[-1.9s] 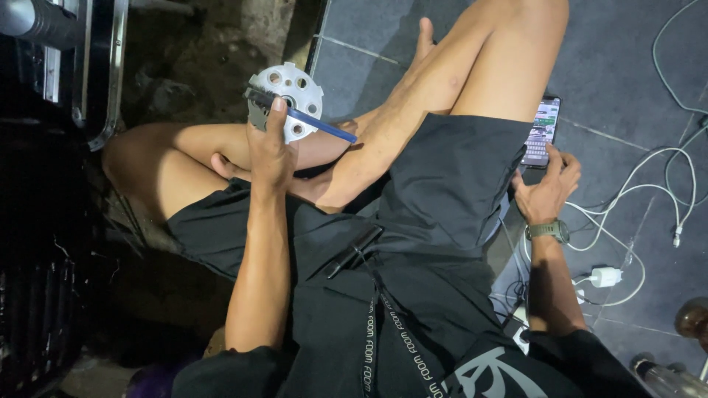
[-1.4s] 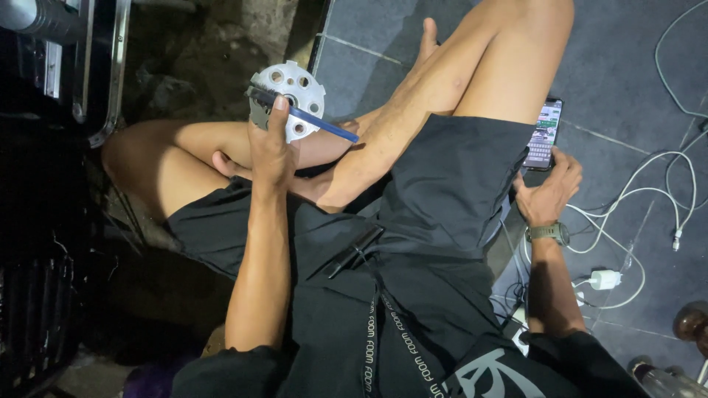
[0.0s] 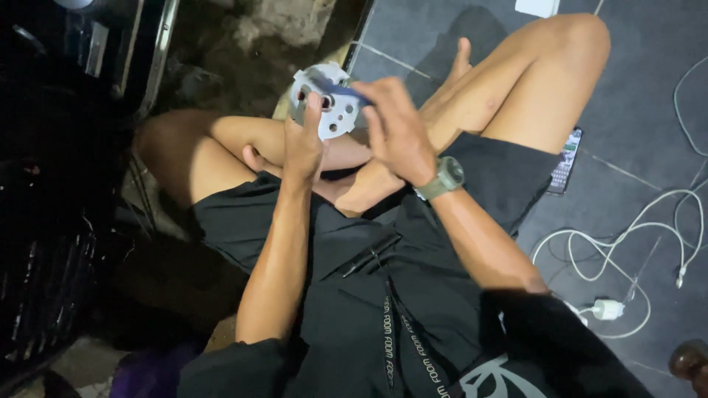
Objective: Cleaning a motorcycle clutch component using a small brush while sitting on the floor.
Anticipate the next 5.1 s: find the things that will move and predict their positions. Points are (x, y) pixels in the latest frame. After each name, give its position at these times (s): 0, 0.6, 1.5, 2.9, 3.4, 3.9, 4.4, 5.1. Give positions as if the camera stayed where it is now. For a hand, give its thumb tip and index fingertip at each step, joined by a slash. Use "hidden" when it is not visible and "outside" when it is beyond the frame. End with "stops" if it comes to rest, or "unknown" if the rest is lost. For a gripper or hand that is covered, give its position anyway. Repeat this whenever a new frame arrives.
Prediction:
round silver clutch part with holes: (326, 102) (326, 108) (334, 109) stops
small blue brush: (345, 92) (349, 94) (349, 100) (356, 90) (366, 84) (357, 89) stops
left hand: (321, 93)/(325, 79) (276, 100)/(307, 91) (297, 107)/(315, 95) (308, 108)/(328, 89) (305, 110)/(322, 89) (302, 111)/(320, 94) (304, 113)/(322, 99) (308, 108)/(330, 89)
right hand: (369, 107)/(351, 83) (375, 108)/(366, 94) (365, 107)/(358, 97) (374, 95)/(362, 85) (385, 90)/(372, 78) (374, 96)/(362, 84) stops

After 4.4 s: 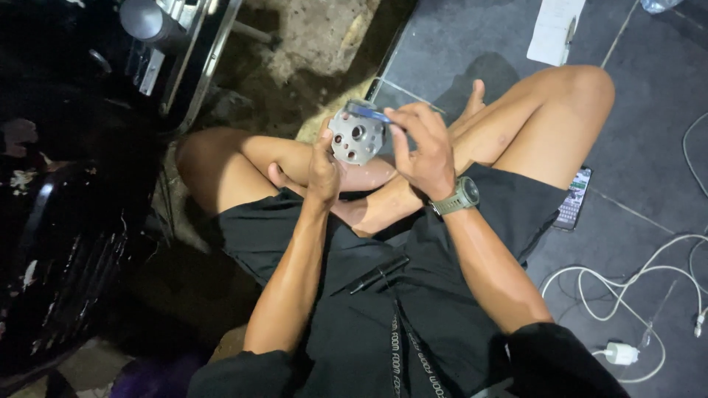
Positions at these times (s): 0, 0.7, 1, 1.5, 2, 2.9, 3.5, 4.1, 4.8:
round silver clutch part with holes: (357, 133) (360, 134) (360, 134) (359, 135) (359, 134) (361, 136) (360, 137) (359, 137) (369, 146)
small blue brush: (378, 116) (377, 116) (377, 116) (383, 115) (392, 109) (390, 111) (383, 114) (381, 116) (399, 125)
left hand: (329, 133)/(346, 122) (334, 128)/(354, 113) (335, 128)/(355, 118) (329, 130)/(350, 118) (328, 129)/(350, 118) (333, 128)/(354, 118) (332, 128)/(351, 117) (331, 130)/(350, 119) (372, 149)/(365, 139)
right hand: (393, 124)/(384, 113) (392, 124)/(381, 113) (393, 123)/(380, 110) (400, 120)/(388, 106) (410, 115)/(396, 102) (401, 118)/(391, 105) (398, 120)/(387, 109) (395, 120)/(385, 109) (417, 140)/(407, 126)

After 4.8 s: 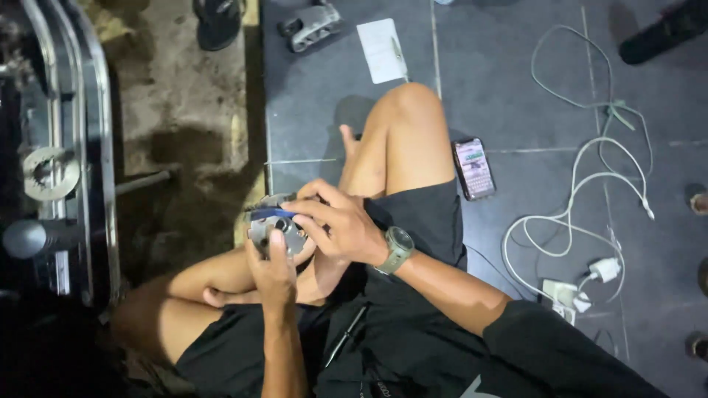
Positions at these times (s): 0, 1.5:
small blue brush: (279, 211) (278, 197)
left hand: (283, 231)/(275, 224) (248, 224)/(270, 198)
right hand: (300, 216)/(286, 209) (290, 199)/(280, 192)

